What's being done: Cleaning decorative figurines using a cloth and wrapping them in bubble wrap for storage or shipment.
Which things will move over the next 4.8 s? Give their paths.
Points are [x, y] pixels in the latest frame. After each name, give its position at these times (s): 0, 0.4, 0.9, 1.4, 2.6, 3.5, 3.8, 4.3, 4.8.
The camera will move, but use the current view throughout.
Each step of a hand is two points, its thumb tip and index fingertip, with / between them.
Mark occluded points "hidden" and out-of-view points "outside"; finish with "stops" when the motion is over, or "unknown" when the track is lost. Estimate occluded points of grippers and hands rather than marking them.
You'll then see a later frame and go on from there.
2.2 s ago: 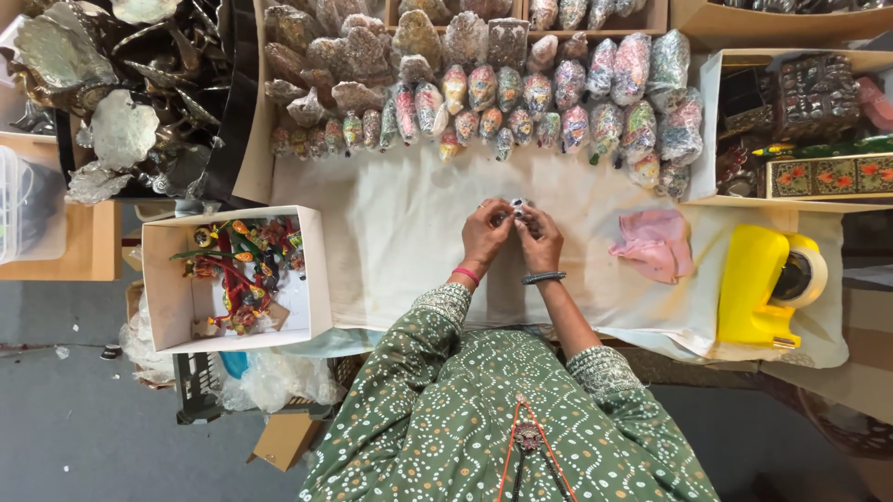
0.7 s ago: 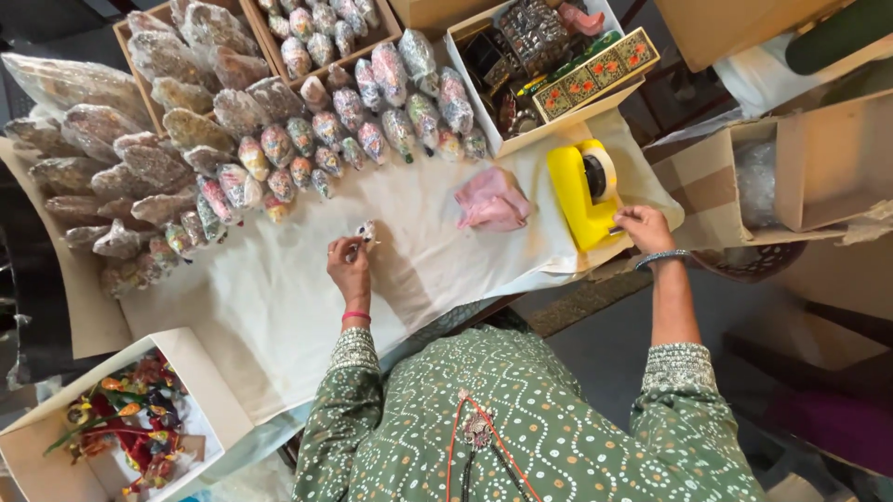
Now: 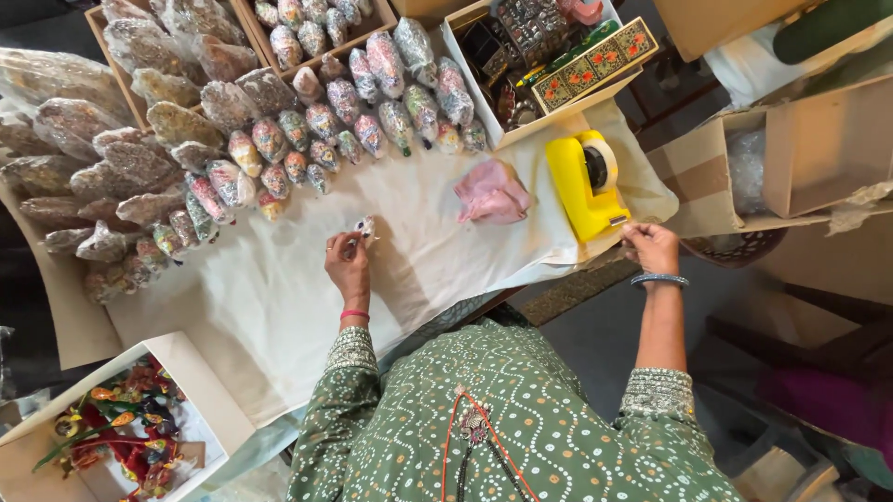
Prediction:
small bubble-wrapped figurine: [364, 229] [367, 230] [360, 231] [362, 229] [363, 225] [359, 227] [361, 227] [354, 224] [345, 220]
left hand: [363, 236]/[359, 234] [367, 236]/[364, 235] [359, 237]/[355, 235] [361, 240]/[352, 237] [363, 240]/[358, 231] [361, 236]/[354, 229] [362, 238]/[355, 231] [352, 228]/[349, 224] [342, 230]/[341, 223]
right hand: [627, 226]/[627, 228] [625, 228]/[624, 225] [484, 237]/[484, 236] [372, 227]/[371, 224] [366, 227]/[371, 219] [376, 231]/[387, 238] [366, 228]/[375, 221] [357, 227]/[361, 215] [359, 234]/[357, 218]

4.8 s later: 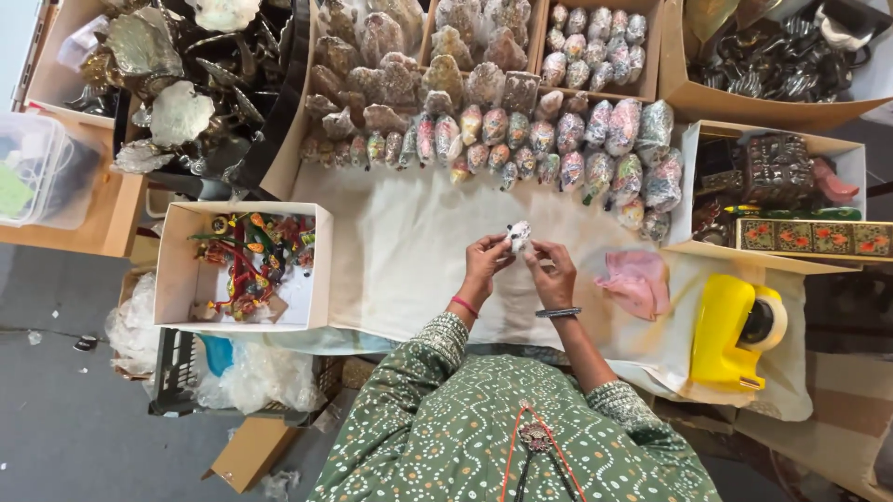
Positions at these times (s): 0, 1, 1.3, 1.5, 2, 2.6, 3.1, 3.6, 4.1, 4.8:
small bubble-wrapped figurine: [519, 236] [532, 252] [526, 254] [520, 256] [522, 256] [524, 254] [526, 256] [528, 251] stops
left hand: [507, 241]/[508, 235] [524, 256]/[524, 251] [515, 259]/[514, 254] [510, 262]/[510, 256] [512, 263]/[511, 257] [513, 261]/[513, 255] [515, 263]/[515, 258] [520, 259]/[519, 253] stops
right hand: [528, 253]/[534, 240] [544, 250]/[542, 243] [606, 301]/[607, 293] [720, 363]/[721, 363] [757, 380]/[761, 380] [762, 387]/[771, 386] [752, 402]/[767, 410] [654, 346]/[666, 349] [531, 253]/[540, 249] [533, 251]/[545, 235]

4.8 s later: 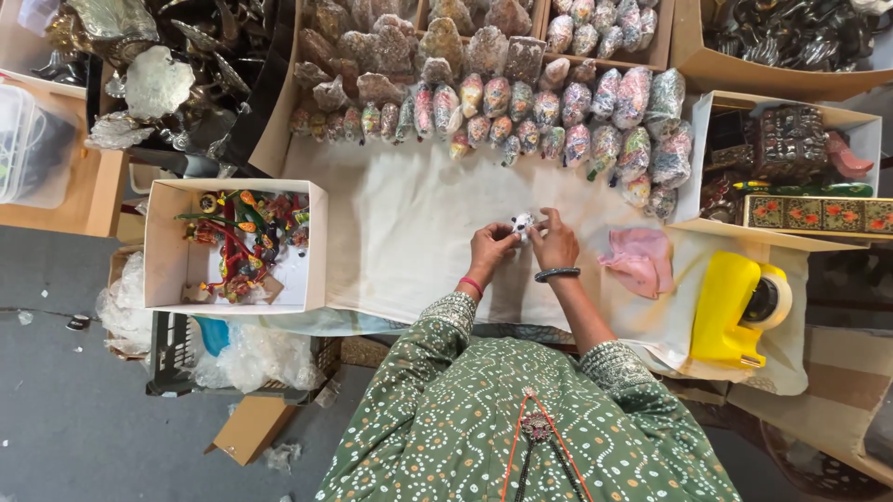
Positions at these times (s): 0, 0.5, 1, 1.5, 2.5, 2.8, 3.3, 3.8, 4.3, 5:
small bubble-wrapped figurine: [523, 224] [518, 221] [541, 222] [531, 220] [525, 246] [511, 255] [509, 252] [489, 230] [466, 216] [454, 209]
left hand: [518, 233]/[514, 230] [507, 230]/[506, 224] [518, 228]/[520, 217] [517, 216]/[521, 205] [523, 232]/[524, 219] [512, 234]/[512, 229] [496, 227]/[495, 231] [476, 210]/[481, 212] [475, 213]/[480, 195] [468, 210]/[474, 188]
right hand: [528, 228]/[541, 211] [558, 215]/[554, 219] [534, 226]/[539, 219] [538, 246]/[559, 217] [523, 245]/[535, 222] [510, 252]/[520, 235] [507, 252]/[511, 228] [493, 232]/[503, 198] [484, 232]/[498, 187] [474, 222]/[483, 195]

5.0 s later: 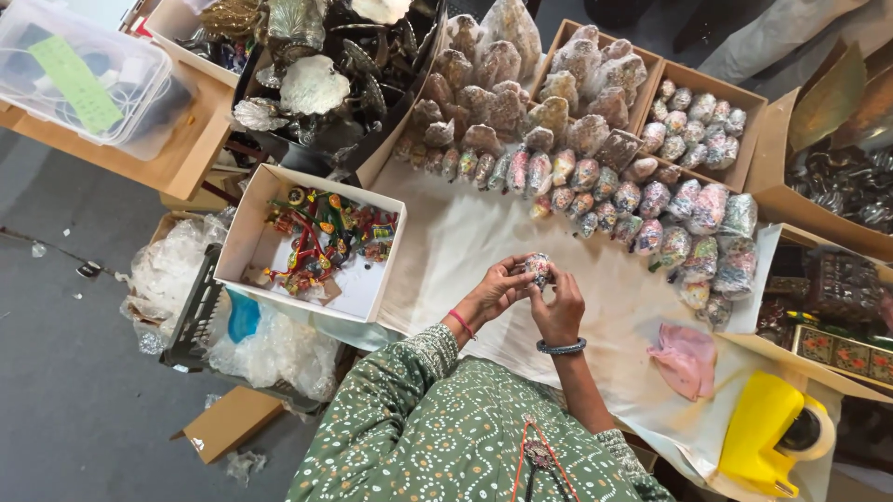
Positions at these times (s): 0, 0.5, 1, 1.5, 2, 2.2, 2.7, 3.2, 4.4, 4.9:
small bubble-wrapped figurine: [539, 269] [518, 244] [515, 212] [513, 206] [514, 205] [513, 203] [503, 190] stops
left hand: [529, 273]/[534, 255] [504, 250]/[502, 232] [473, 269]/[481, 264] [473, 268]/[483, 263] [473, 265]/[483, 262] [473, 265]/[483, 260] [473, 291]/[482, 278] [336, 244]/[344, 240] [368, 253]/[373, 233] [372, 225]/[375, 217]
right hand: [533, 285]/[548, 263] [515, 255]/[525, 247] [507, 223]/[520, 223] [503, 223]/[521, 216] [505, 216]/[513, 221] [506, 216]/[515, 222] [510, 299]/[516, 273] [625, 308]/[637, 304] [631, 306]/[643, 303] [631, 304]/[642, 302]

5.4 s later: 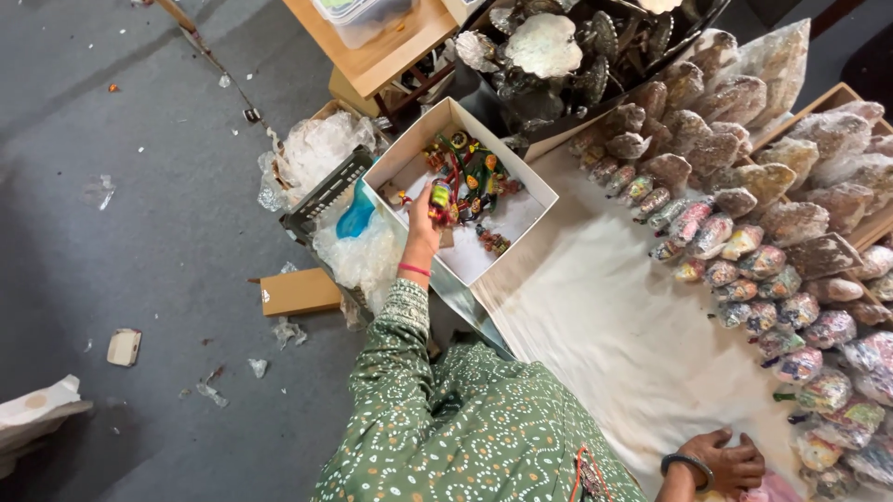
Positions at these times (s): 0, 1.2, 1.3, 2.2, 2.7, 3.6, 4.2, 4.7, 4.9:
pink cloth: [772, 491] [769, 481] [771, 484] [772, 463] outside outside outside outside outside
red and green painted figurine: [441, 202] [506, 197] [497, 210] [585, 275] [731, 405] [753, 384] [744, 382] [732, 365] [735, 371]
left hand: [430, 182]/[441, 192] [501, 188]/[500, 192] [495, 201]/[491, 200] [587, 296]/[576, 267] [722, 419]/[728, 392] [753, 410]/[743, 374] [731, 395]/[730, 381] [716, 378]/[714, 364] [716, 382]/[713, 368]
right hand: [723, 436]/[739, 440] [720, 464]/[739, 474] [721, 465]/[738, 474] [745, 459]/[752, 462] [816, 488]/[853, 485] [785, 479]/[784, 457] [781, 441]/[789, 447] [737, 456]/[741, 432] [783, 446]/[792, 430]

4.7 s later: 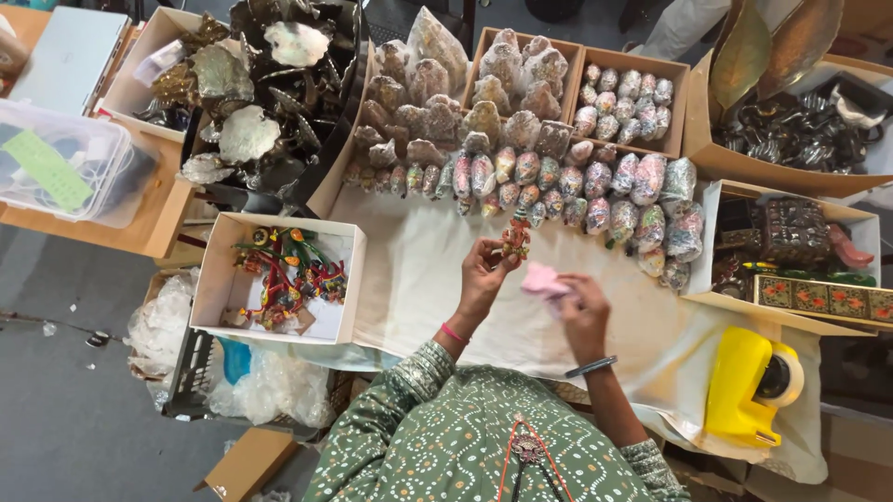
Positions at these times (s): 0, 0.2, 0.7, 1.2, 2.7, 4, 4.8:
pink cloth: [548, 286] [569, 258] [560, 252] [531, 270] [541, 262] [548, 265] [548, 282]
red and green painted figurine: [516, 238] [524, 241] [525, 240] [518, 239] [531, 253] stops
left hand: [514, 255]/[507, 247] [519, 257]/[512, 249] [520, 263]/[513, 253] [518, 263]/[510, 254] [519, 273]/[518, 262] [527, 279]/[531, 248] [531, 273]/[528, 243]
right hand: [568, 296]/[556, 278] [585, 266]/[580, 251] [567, 266]/[562, 242] [542, 282]/[536, 255] [533, 266]/[538, 255] [547, 274]/[553, 258] [540, 283]/[548, 277]

